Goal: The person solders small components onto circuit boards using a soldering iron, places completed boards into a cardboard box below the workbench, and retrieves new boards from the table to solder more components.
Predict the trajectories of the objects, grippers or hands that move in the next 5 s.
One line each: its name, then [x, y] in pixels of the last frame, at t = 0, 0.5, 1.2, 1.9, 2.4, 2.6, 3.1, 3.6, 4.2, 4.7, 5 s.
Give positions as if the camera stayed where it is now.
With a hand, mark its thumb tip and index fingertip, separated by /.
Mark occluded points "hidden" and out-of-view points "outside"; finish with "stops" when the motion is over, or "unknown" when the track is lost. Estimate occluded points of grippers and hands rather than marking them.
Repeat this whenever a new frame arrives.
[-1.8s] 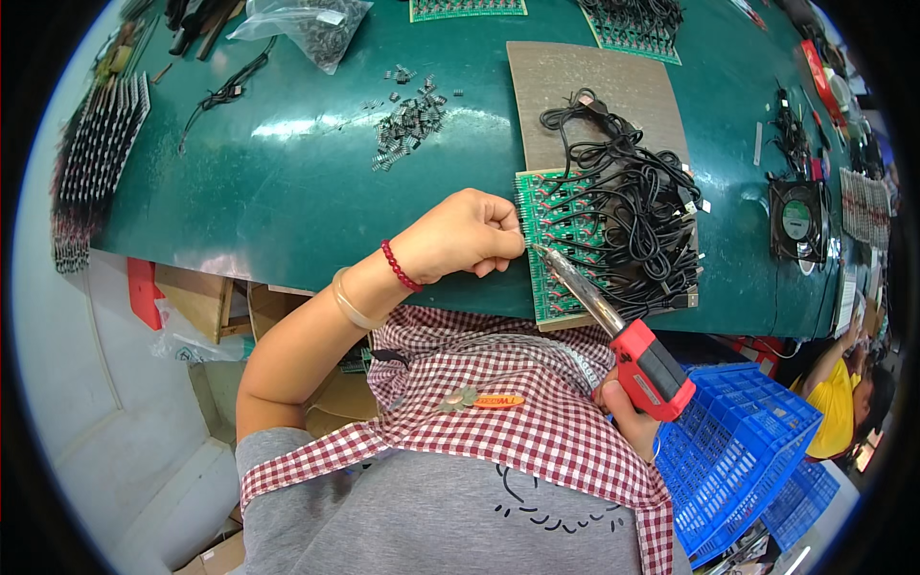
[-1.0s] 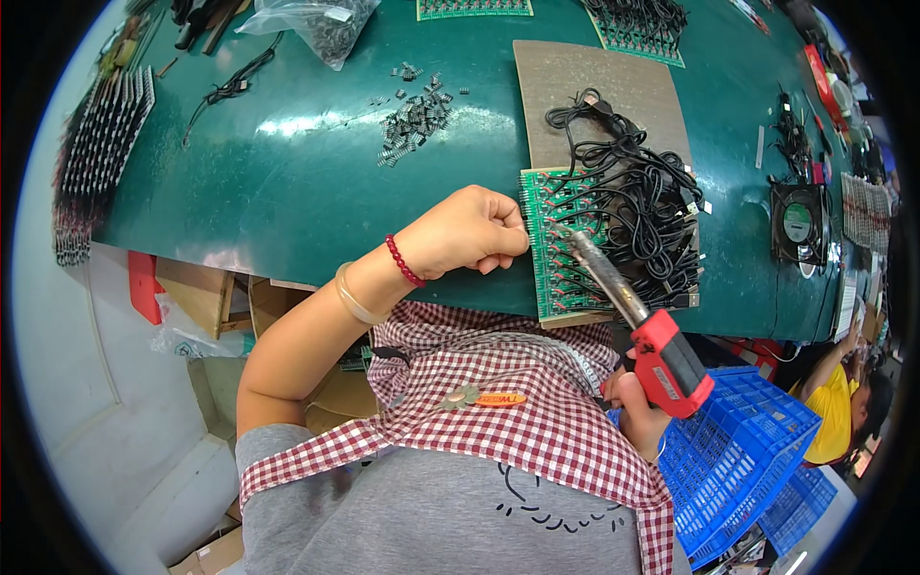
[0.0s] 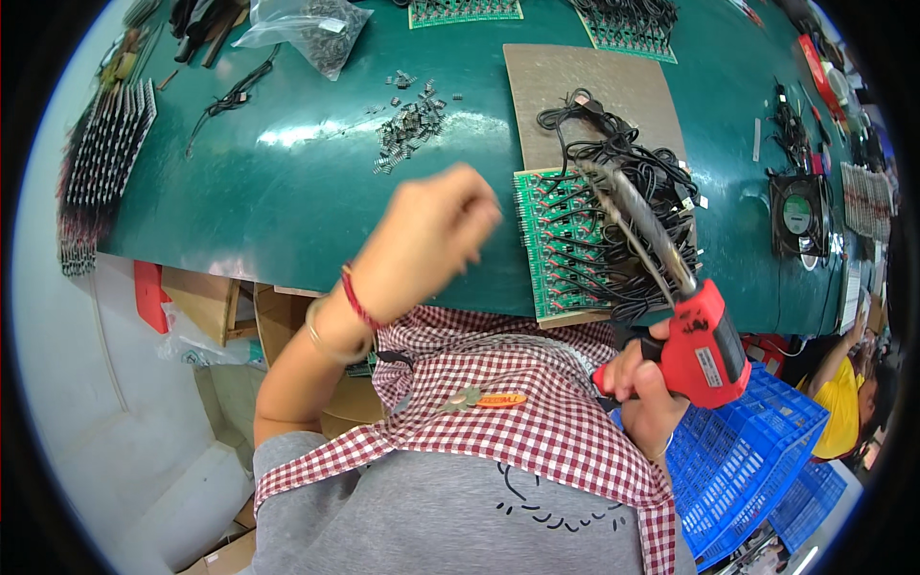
red soldering gun: [699, 316] [618, 265] [606, 270] [652, 352] [640, 350] [642, 353] [642, 348] [644, 354] [653, 346] [661, 345] [669, 347]
small black component: hidden [560, 334] [558, 338] [532, 254] [531, 254] [532, 256] [531, 254] [532, 257] [530, 255] [531, 254] hidden
left hand: [488, 213]/[482, 215] [553, 336]/[548, 330] [543, 338]/[545, 331] [524, 260]/[514, 269] [524, 260]/[513, 269] [524, 260]/[511, 269] [523, 259]/[512, 269] [524, 260]/[513, 269] [525, 260]/[514, 269] [525, 260]/[513, 269] [460, 194]/[444, 189]
right hand: [636, 369]/[651, 326] [563, 345]/[580, 298] [569, 343]/[574, 324] [619, 397]/[626, 370] [612, 390]/[619, 375] [609, 398]/[616, 385] [609, 395]/[617, 374] [614, 394]/[615, 393] [622, 388]/[633, 361] [620, 390]/[624, 373] [634, 386]/[642, 356]

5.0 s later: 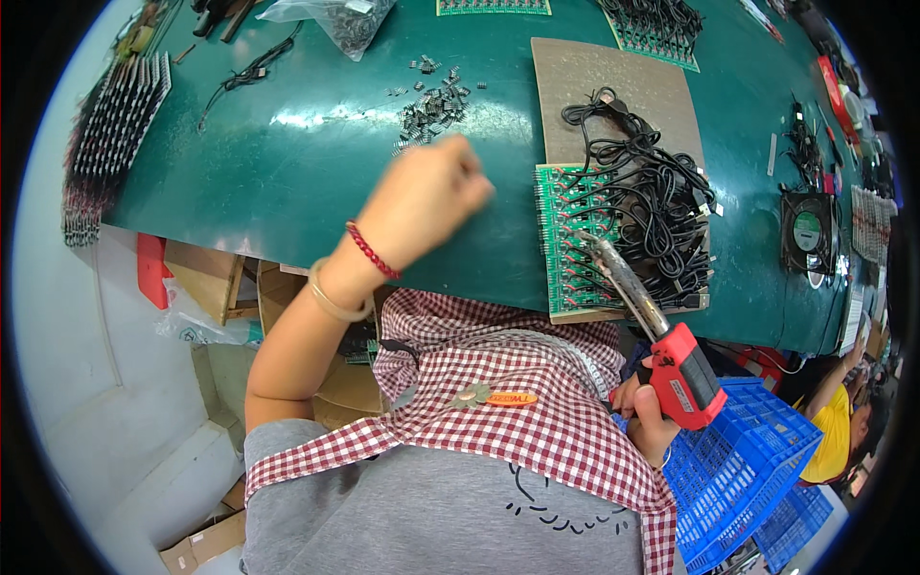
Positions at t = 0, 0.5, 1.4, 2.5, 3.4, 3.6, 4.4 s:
red soldering gun: [676, 351] [697, 350] [624, 303] [648, 360] stops
small black component: hidden hidden [581, 356] [545, 260] stops
left hand: [478, 182]/[461, 176] [411, 135]/[399, 134] [570, 354]/[568, 355] [538, 267]/[528, 271] stops
right hand: [639, 388]/[648, 358] [654, 389]/[662, 349] [581, 367]/[594, 339] [611, 402]/[620, 385] [607, 405]/[617, 386] [606, 409]/[613, 392] [617, 404]/[632, 379]

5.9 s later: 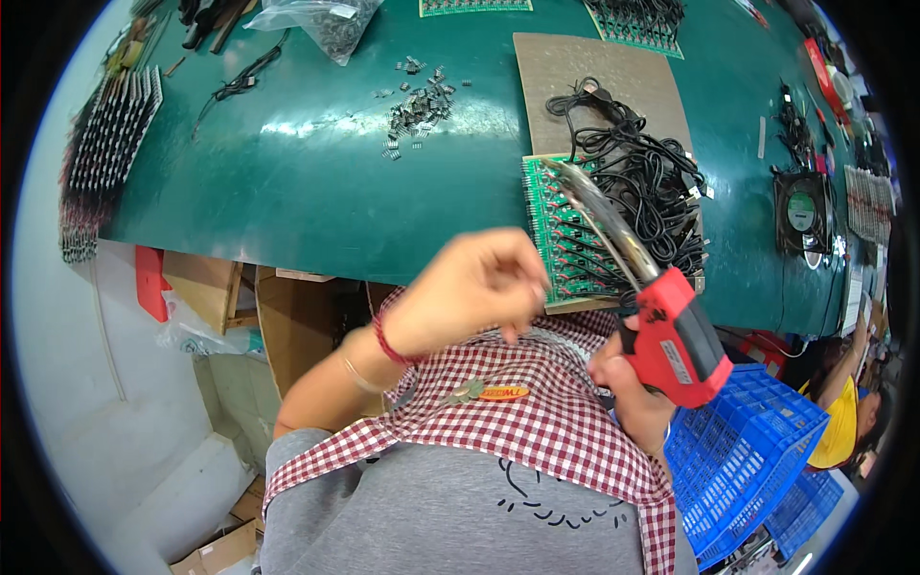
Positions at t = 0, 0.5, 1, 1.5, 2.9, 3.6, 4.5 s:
red soldering gun: [668, 305] [631, 294] [615, 292] [663, 356] [645, 357] [659, 362] [682, 309]
small black component: [545, 295] [578, 351] [571, 344] [534, 274] hidden [538, 269] hidden
left hand: [528, 279]/[527, 272] [571, 354]/[567, 348] [553, 345]/[553, 342] [528, 277]/[520, 280] unknown
right hand: [611, 361]/[626, 323] [581, 359]/[587, 332] [576, 357]/[589, 323] [630, 399]/[638, 365] [615, 400]/[620, 383] [622, 404]/[626, 389] [616, 365]/[638, 321]

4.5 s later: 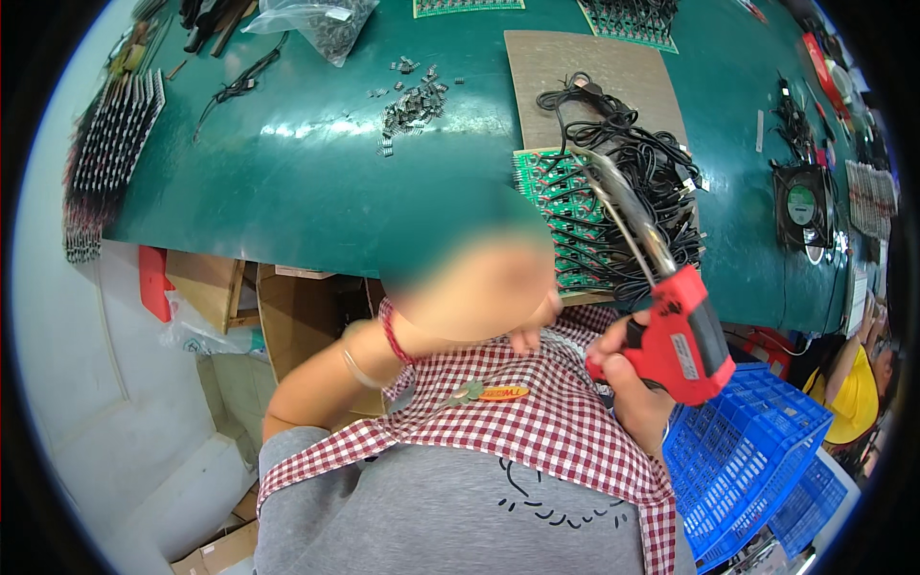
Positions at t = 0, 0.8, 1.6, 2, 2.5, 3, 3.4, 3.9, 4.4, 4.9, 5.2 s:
red soldering gun: [680, 305] [612, 285] [651, 365] [643, 363] [647, 371] [642, 371] [656, 371] [668, 368] [654, 370] [671, 369] [664, 314]
small black component: hidden [567, 341] [533, 276] [533, 275] [535, 276] [535, 277] [536, 277] hidden hidden hidden hidden
small black component: hidden hidden hidden hidden hidden hidden hidden hidden [431, 166] [505, 273] [597, 375]
left hand: [553, 294]/[546, 293] [554, 343]/[555, 337] [527, 276]/[518, 283] stops
right hand: [613, 361]/[635, 316] [568, 355]/[582, 323] [620, 402]/[623, 391] [609, 404]/[616, 394] [609, 412]/[615, 399] [608, 411]/[613, 400] [621, 410]/[623, 393] [636, 405]/[637, 376] [621, 409]/[627, 389] [638, 409]/[641, 376] [609, 381]/[629, 341]

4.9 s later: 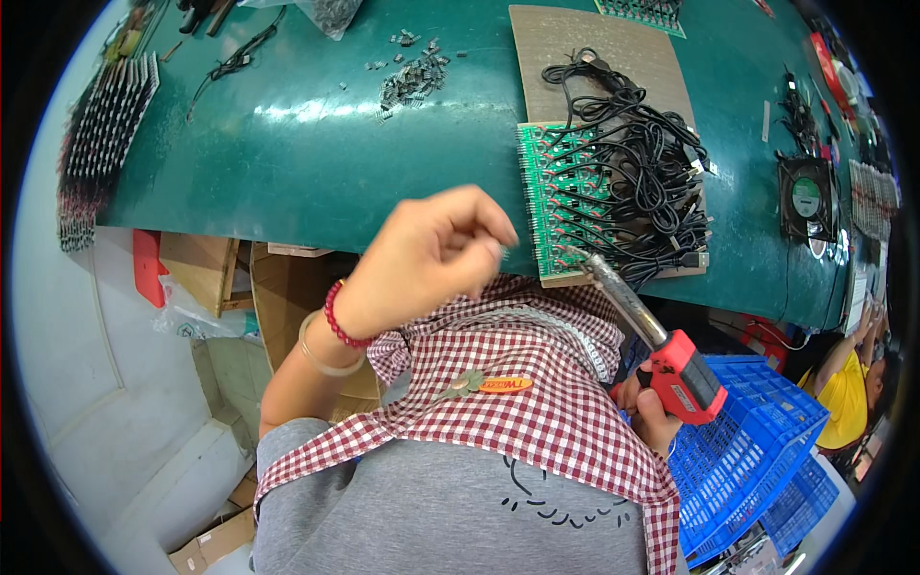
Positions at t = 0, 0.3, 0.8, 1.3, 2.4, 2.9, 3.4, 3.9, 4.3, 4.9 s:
red soldering gun: [674, 355] [670, 297] [647, 285] [675, 326] [646, 355] [644, 362] [642, 361] [656, 362] [660, 362] [823, 188]
small black component: [507, 249] [602, 358] [583, 347] [536, 275] [538, 267] [538, 269] [536, 268] [538, 267] [538, 265] hidden
left hand: [493, 252]/[504, 242] [590, 360]/[598, 333] [570, 351]/[571, 343] [530, 276]/[522, 281] [532, 270]/[523, 276] [533, 271]/[524, 275] [532, 270]/[523, 275] [532, 270]/[524, 275] [534, 270]/[525, 274] [551, 130]/[542, 130]
right hand: [640, 396]/[644, 362] [613, 365]/[634, 323] [589, 353]/[598, 336] [632, 372]/[644, 335] [611, 397]/[617, 386] [612, 399]/[618, 389] [611, 399]/[616, 392] [618, 398]/[623, 383] [625, 396]/[634, 372] [815, 230]/[779, 183]

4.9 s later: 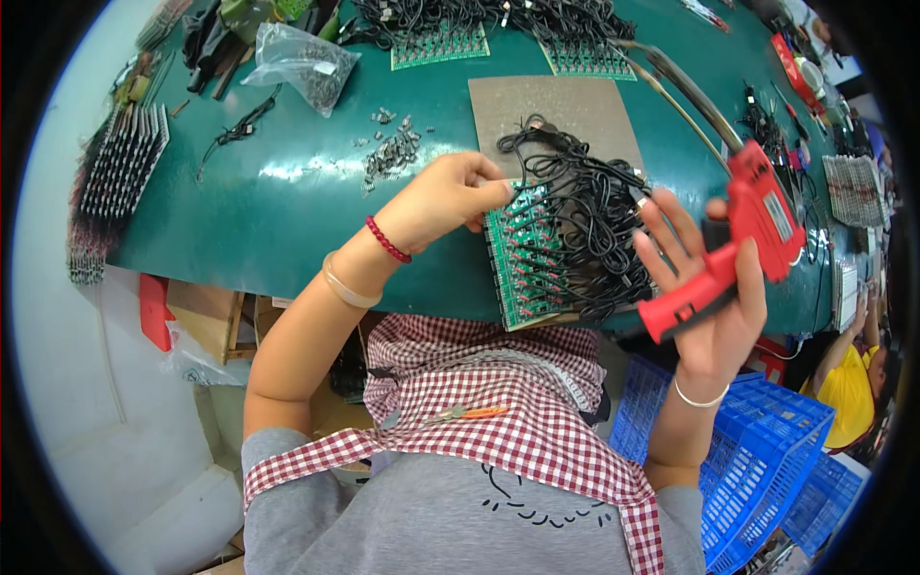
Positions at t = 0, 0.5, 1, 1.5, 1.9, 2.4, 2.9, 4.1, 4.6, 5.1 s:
red soldering gun: [753, 194] [633, 128] [626, 133] [623, 135] [709, 154] [734, 237] [739, 249] [746, 229] [734, 228] [727, 222]
stack of green circuit boards with black cables: [561, 247] [550, 247] [547, 247] [546, 246] [551, 240] [655, 214] [586, 105] hidden hidden hidden
single green circuit board with black cables: hidden hidden hidden hidden hidden [559, 244] [559, 244] [559, 244] [565, 241] [534, 250]
left hand: [507, 193]/[502, 192] [511, 196]/[512, 200] [507, 197]/[508, 197] [511, 191]/[512, 190] [514, 183]/[512, 186] [645, 111]/[657, 133] outside [325, 291]/[327, 281] [553, 320]/[562, 272] [481, 237]/[478, 195]
right hand: [750, 236]/[708, 202] [638, 157]/[602, 147] [630, 154]/[597, 145] [627, 148]/[597, 143] [722, 189]/[691, 165] [739, 259]/[720, 239] [743, 270]/[726, 252] [751, 255]/[736, 228] [734, 255]/[714, 232] [727, 258]/[705, 233]

